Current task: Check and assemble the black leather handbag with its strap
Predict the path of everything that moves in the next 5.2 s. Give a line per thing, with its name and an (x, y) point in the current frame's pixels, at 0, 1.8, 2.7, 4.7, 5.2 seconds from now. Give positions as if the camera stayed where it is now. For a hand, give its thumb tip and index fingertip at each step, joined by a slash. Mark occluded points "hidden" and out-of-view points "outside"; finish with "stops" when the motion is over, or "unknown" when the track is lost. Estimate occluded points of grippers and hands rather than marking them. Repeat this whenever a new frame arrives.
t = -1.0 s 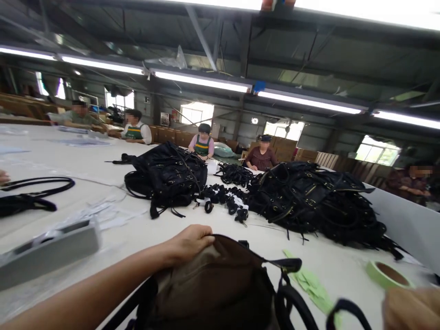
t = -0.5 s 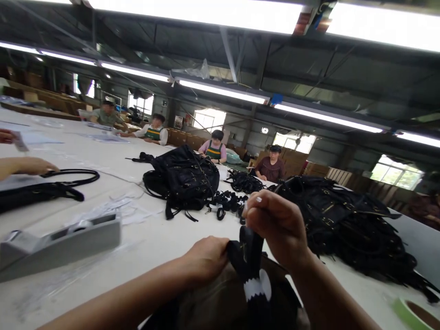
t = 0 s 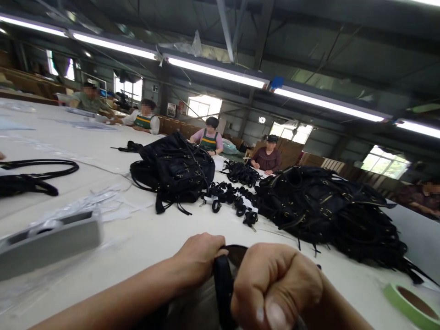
black leather handbag: (203, 307) outside outside outside outside
right hand: (273, 323)/(265, 328) (180, 323)/(180, 329) outside outside outside

